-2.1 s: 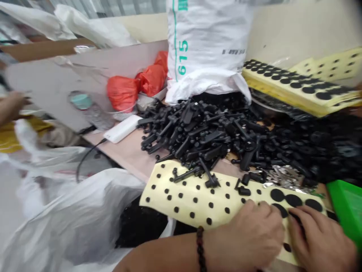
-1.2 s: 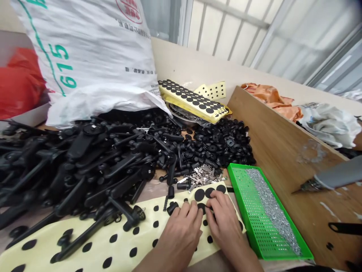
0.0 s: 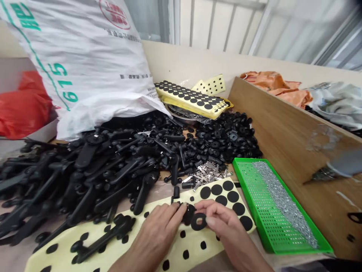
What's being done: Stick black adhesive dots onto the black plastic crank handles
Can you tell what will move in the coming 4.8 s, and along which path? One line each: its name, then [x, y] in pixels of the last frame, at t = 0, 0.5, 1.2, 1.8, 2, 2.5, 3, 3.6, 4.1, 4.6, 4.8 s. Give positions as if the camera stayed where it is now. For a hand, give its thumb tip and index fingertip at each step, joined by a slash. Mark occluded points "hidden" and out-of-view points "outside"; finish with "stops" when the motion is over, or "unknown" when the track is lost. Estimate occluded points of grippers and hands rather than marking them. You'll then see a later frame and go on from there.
black plastic crank handle: [186, 215] [187, 232] [184, 229] [185, 230] [186, 229] [186, 230] [186, 232] [182, 232] [177, 230] [173, 242] [174, 237]
black adhesive ring dot: [199, 221] [199, 225] [198, 223] [199, 225] [201, 225] [198, 224] [198, 225] [195, 225] [192, 222] [186, 232] [181, 234]
left hand: [174, 217]/[185, 205] [190, 233]/[198, 220] [183, 235]/[200, 216] [185, 235]/[200, 221] [184, 235]/[198, 218] [187, 234]/[200, 225] [186, 237]/[201, 223] [190, 230]/[195, 218] [186, 228]/[190, 214] [184, 240]/[187, 222] [180, 238]/[181, 220]
right hand: [208, 219]/[210, 225] [209, 221]/[211, 228] [206, 223]/[210, 229] [207, 223]/[210, 229] [209, 222]/[212, 227] [207, 222]/[210, 228] [205, 223]/[209, 229] [200, 225]/[203, 233] [206, 214]/[198, 219] [189, 222]/[181, 222] [188, 232]/[175, 226]

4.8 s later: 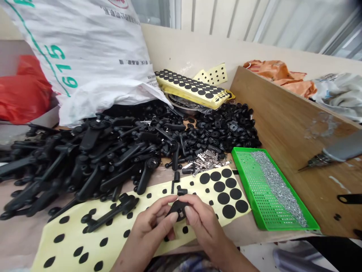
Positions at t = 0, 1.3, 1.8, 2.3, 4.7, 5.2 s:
yellow adhesive dot sheet: [143, 210] [143, 210] [146, 215] [145, 212] [159, 202] [140, 212]
black plastic crank handle: [112, 214] [112, 214] [112, 214] [112, 214] [112, 214] [109, 197]
black adhesive ring dot: [242, 206] [216, 206] [220, 200] [220, 200] hidden hidden
right hand: [187, 208]/[175, 202] [220, 210]/[212, 207] [226, 204]/[219, 199] [227, 199]/[222, 199] unknown

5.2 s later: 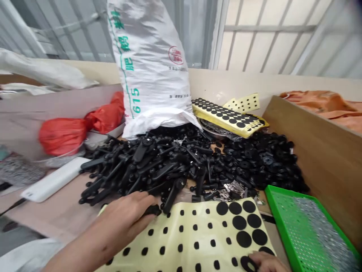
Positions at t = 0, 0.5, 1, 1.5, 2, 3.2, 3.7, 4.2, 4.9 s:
yellow adhesive dot sheet: [181, 238] [181, 238] [181, 238] [181, 238] [181, 238] [181, 238] [181, 238] [170, 253] [165, 241]
black plastic crank handle: [149, 211] [152, 226] [200, 238] [201, 241] [203, 245] [200, 245] hidden hidden hidden
black adhesive ring dot: hidden hidden [220, 243] [218, 243] [218, 246] [210, 244] hidden hidden hidden
black adhesive ring dot: [244, 239] [244, 239] [244, 239] [244, 239] [244, 239] [244, 239] [259, 246] [242, 248] [239, 247]
left hand: [153, 213]/[159, 210] [150, 230]/[162, 214] [206, 252]/[212, 229] [205, 252]/[216, 228] [208, 251]/[219, 236] [213, 246]/[212, 239] unknown

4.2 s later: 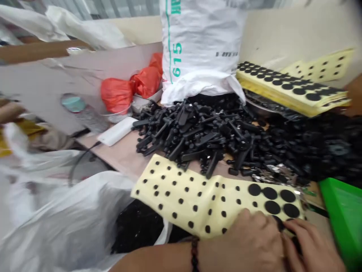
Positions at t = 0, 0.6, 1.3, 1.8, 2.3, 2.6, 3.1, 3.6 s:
yellow adhesive dot sheet: [214, 206] [209, 195] [226, 190] stops
black plastic crank handle: [213, 164] [213, 164] [215, 144] [246, 186] [244, 201] [244, 204] [244, 205] [249, 204]
black adhesive ring dot: [278, 223] [285, 222] [296, 219] [306, 216] [289, 211] [285, 212] [282, 213] [276, 211]
left hand: [280, 255]/[271, 243] [276, 241]/[273, 223] [212, 156]/[218, 146] [260, 195]/[261, 178] [253, 209]/[261, 196] [250, 213]/[265, 197] [251, 215]/[263, 197] [265, 206]/[263, 205]
right hand: [280, 236]/[278, 226] [287, 228]/[282, 234] unknown

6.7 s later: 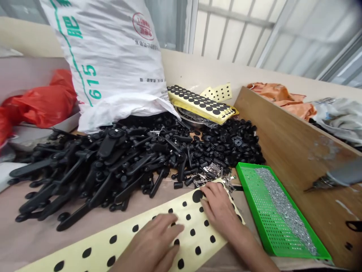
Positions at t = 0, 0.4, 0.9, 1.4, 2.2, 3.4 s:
yellow adhesive dot sheet: [141, 238] [147, 230] [146, 231] [166, 227] stops
black plastic crank handle: hidden hidden hidden [182, 158] [187, 198] [188, 217]
black adhesive ring dot: [198, 196] [197, 201] [197, 203] [193, 207] [211, 197] [198, 206]
right hand: [206, 200]/[200, 193] [207, 202]/[202, 204] [204, 201]/[203, 208] [203, 207]/[201, 211] [219, 196]/[220, 202] [206, 204]/[209, 210]

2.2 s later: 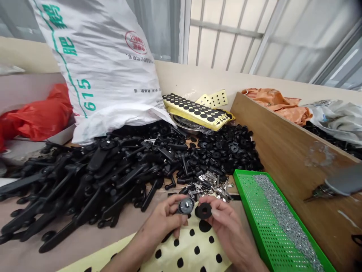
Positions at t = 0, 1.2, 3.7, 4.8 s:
yellow adhesive dot sheet: [156, 257] [156, 257] outside [149, 254]
black plastic crank handle: [179, 212] [180, 234] hidden hidden
black adhesive ring dot: [204, 211] [192, 220] hidden hidden
left hand: [190, 215]/[189, 198] [187, 215]/[196, 212] [160, 265]/[174, 248] [195, 237]/[202, 232]
right hand: [212, 210]/[213, 216] [200, 219]/[202, 225] [211, 227]/[205, 218] [213, 223]/[209, 229]

